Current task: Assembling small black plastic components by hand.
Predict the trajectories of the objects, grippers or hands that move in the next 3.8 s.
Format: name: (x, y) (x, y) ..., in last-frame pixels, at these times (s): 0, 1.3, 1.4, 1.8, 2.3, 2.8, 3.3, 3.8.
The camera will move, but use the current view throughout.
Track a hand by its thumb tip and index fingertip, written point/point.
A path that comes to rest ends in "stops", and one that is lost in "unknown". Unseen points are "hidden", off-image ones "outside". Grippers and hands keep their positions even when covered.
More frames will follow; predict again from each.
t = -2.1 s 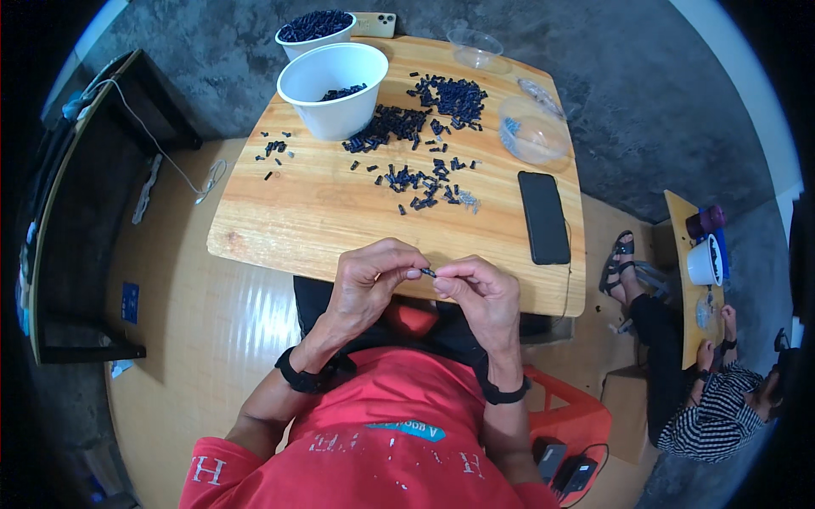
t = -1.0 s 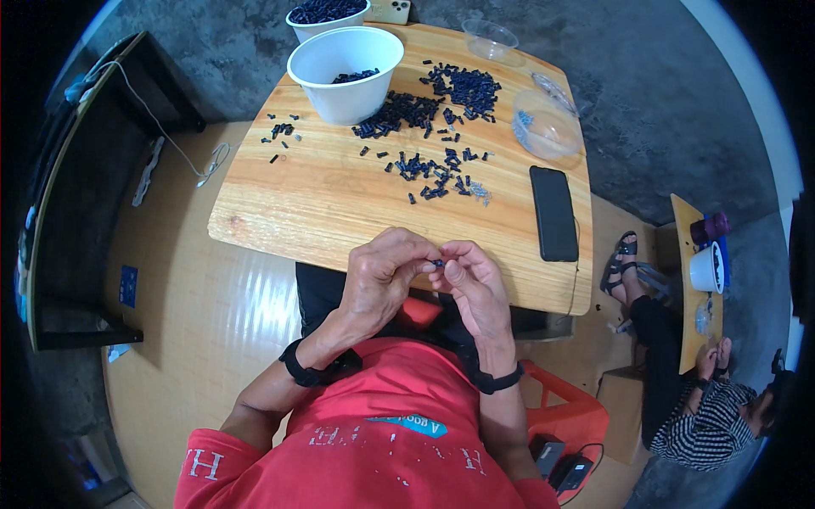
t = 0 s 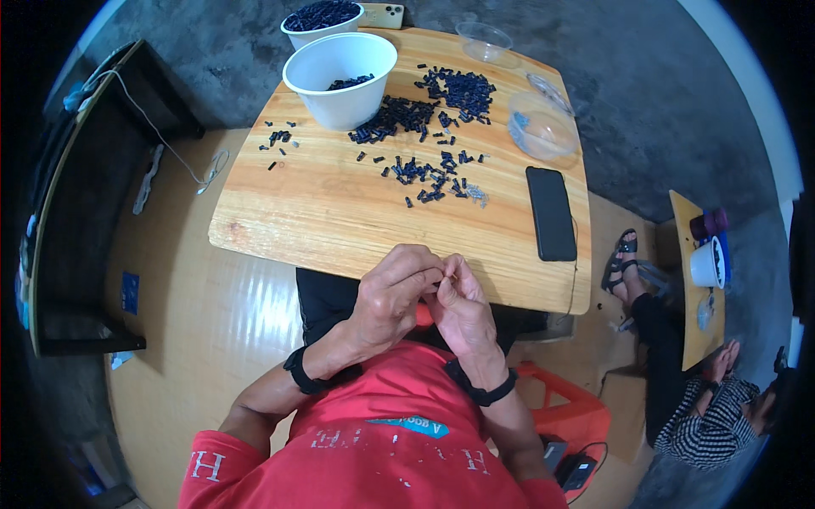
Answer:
small black plastic sleeve: hidden hidden hidden hidden (392, 182) (416, 217) (424, 216) (434, 214)
left hand: (426, 287)/(440, 271) (397, 187)/(405, 176) (398, 190)/(407, 180) (398, 185)/(403, 175) (381, 188)/(386, 178) (412, 224)/(417, 212) (423, 225)/(426, 211) (437, 217)/(435, 206)
right hand: (443, 283)/(445, 268) (598, 319)/(606, 309) (592, 311)/(601, 301) (504, 257)/(504, 246) (505, 216)/(505, 209) (489, 213)/(491, 211) (478, 220)/(483, 206) (447, 229)/(450, 212)

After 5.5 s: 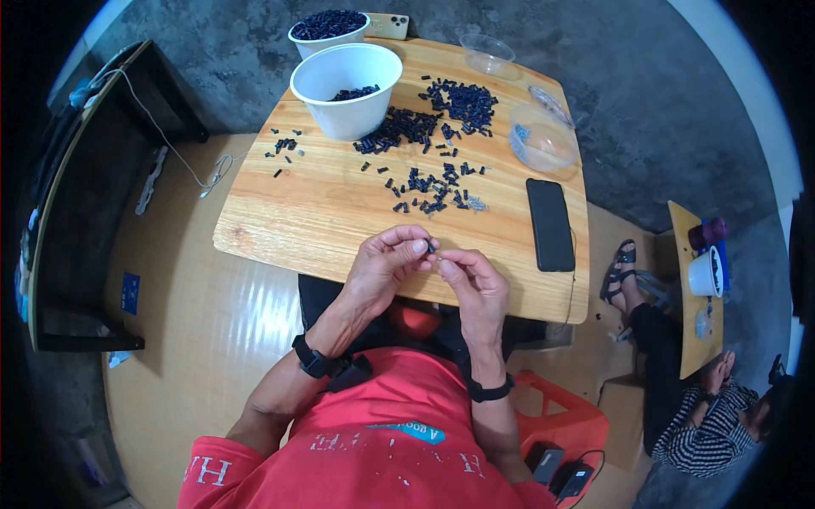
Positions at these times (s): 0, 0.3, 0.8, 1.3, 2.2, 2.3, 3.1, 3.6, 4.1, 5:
small black plastic sleeve: (430, 248) (435, 252) (434, 267) (398, 251) (401, 247) (407, 250) (411, 264) (410, 270) (417, 263) (420, 273)
small black plastic plug: (405, 207) (405, 207) (405, 207) (405, 207) (413, 247) (417, 253) (419, 265) (417, 272) (425, 265) (427, 274)
left hand: (420, 242)/(425, 235) (422, 249)/(427, 240) (423, 260)/(427, 252) (397, 261)/(398, 250) (398, 255)/(401, 243) (403, 259)/(407, 246) (399, 268)/(412, 258) (398, 273)/(412, 265) (413, 272)/(418, 261) (410, 278)/(418, 269)
right hand: (445, 264)/(444, 252) (445, 263)/(449, 249) (440, 272)/(445, 267) (417, 242)/(418, 241) (424, 253)/(422, 245) (426, 259)/(424, 251) (427, 267)/(423, 261) (425, 274)/(421, 269) (432, 267)/(429, 259) (432, 276)/(431, 265)

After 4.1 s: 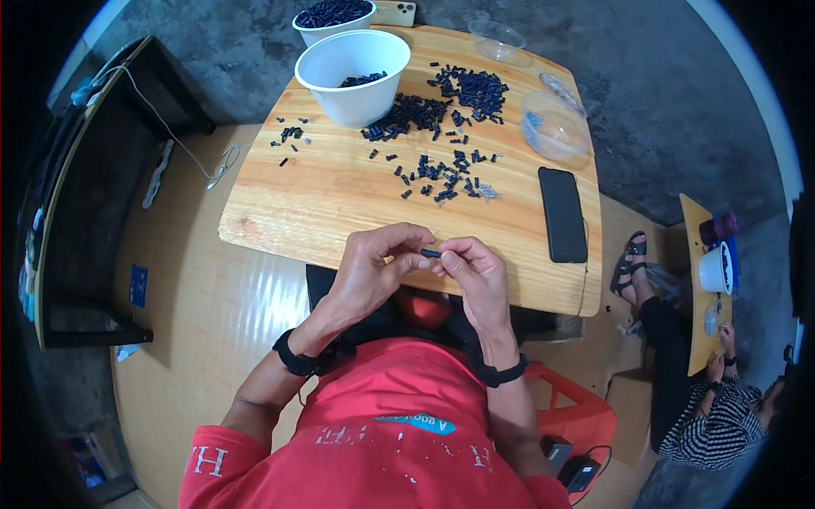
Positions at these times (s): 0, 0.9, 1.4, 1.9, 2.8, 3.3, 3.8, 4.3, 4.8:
small black plastic sleeve: (427, 253) (430, 263) (429, 266) (437, 279) (444, 283) (565, 295) hidden hidden hidden
small black plastic plug: (436, 255) (437, 264) (437, 267) (443, 283) (449, 291) (568, 299) hidden hidden hidden
left hand: (422, 262)/(428, 251) (420, 268)/(428, 259) (422, 272)/(430, 263) (434, 283)/(443, 271) (427, 287)/(434, 262) (395, 253)/(401, 238) (383, 198)/(386, 190) (396, 181)/(401, 168) (415, 171)/(429, 161)
right hand: (443, 257)/(439, 248) (443, 266)/(441, 255) (441, 270)/(438, 252) (446, 285)/(445, 257) (448, 297)/(459, 264) (568, 304)/(567, 292) (586, 322)/(586, 315) (582, 298)/(584, 289) (465, 238)/(465, 232)

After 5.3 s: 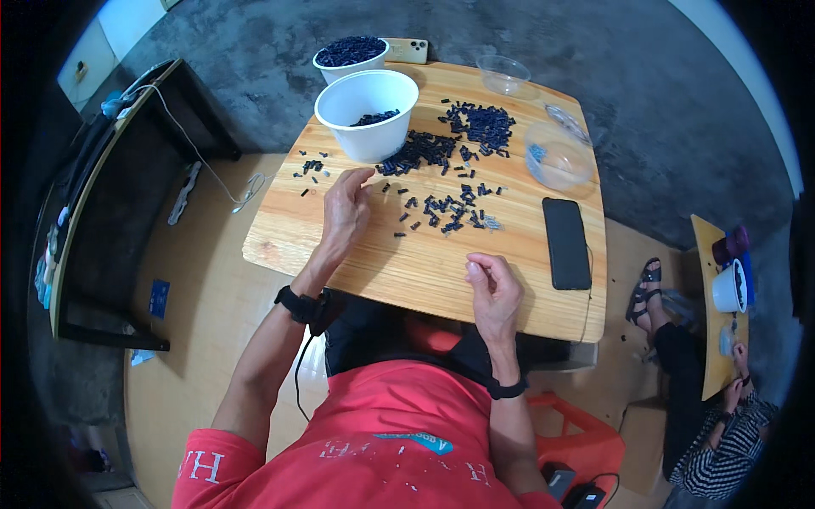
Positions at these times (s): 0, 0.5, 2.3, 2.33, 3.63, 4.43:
pile of black plastic parts: (420, 151) (420, 151) (438, 194) stops
small black plastic plug: hidden hidden (441, 254) (441, 254) (418, 246) (443, 250)
left hand: (370, 192)/(374, 175) (450, 234)/(433, 195) (432, 182)/(429, 166) (426, 180)/(421, 162) (391, 239)/(394, 222) (403, 243)/(402, 227)
right hand: (472, 265)/(470, 259) (468, 268)/(467, 263) (467, 274)/(465, 269) (467, 274)/(465, 270) (427, 253)/(427, 245) (481, 256)/(481, 248)

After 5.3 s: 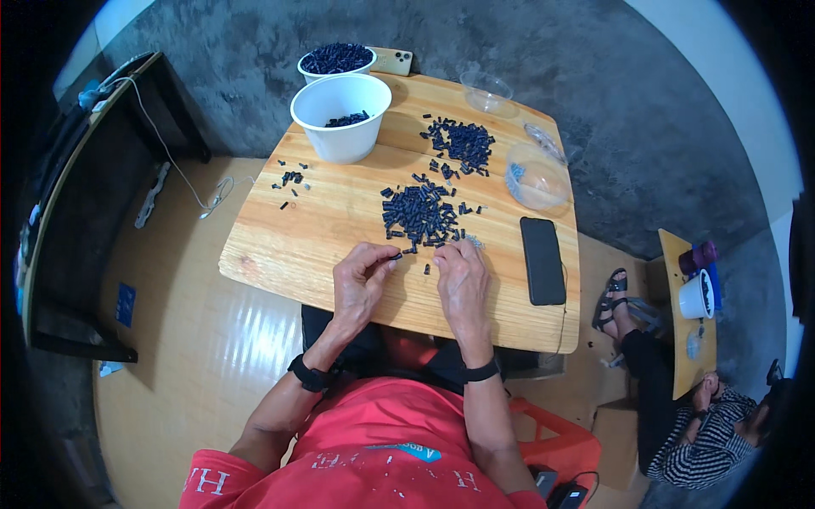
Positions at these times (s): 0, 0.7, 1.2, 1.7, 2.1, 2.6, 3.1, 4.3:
small black plastic sleeve: (396, 257) (404, 255) (419, 270) (420, 268) (427, 280) (430, 287) (411, 303) (420, 297)
small black plastic plug: (427, 268) (427, 268) (427, 268) (427, 268) (427, 268) (427, 268) (427, 268) (431, 300)
left hand: (392, 265)/(395, 252) (399, 263)/(404, 250) (413, 276)/(418, 263) (414, 272)/(421, 259) (415, 273)/(420, 271) (423, 284)/(423, 278) (410, 307)/(411, 299) (415, 304)/(420, 294)
right hand: (442, 257)/(441, 255) (443, 256)/(443, 248) (443, 275)/(439, 265) (448, 281)/(446, 269) (446, 290)/(445, 280) (438, 293)/(440, 282) (422, 311)/(424, 289) (438, 294)/(431, 292)

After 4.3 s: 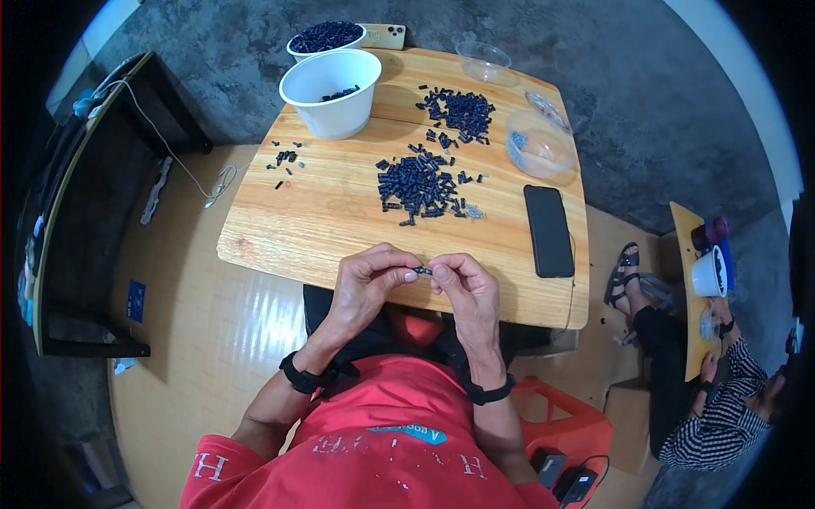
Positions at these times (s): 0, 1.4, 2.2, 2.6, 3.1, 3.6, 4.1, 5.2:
small black plastic sleeve: hidden hidden hidden hidden hidden hidden (420, 234) (433, 255)
left hand: (413, 277)/(418, 267) (419, 283)/(422, 271) (413, 286)/(428, 270) (413, 292)/(422, 279) (374, 231)/(377, 214) (389, 211)/(392, 201) (414, 239)/(413, 231) (427, 259)/(427, 249)
right hand: (437, 266)/(429, 265) (444, 268)/(435, 269) (439, 276)/(425, 250) (433, 282)/(426, 266) (579, 323)/(593, 308) (571, 330)/(579, 322) (501, 250)/(504, 234) (492, 236)/(494, 233)

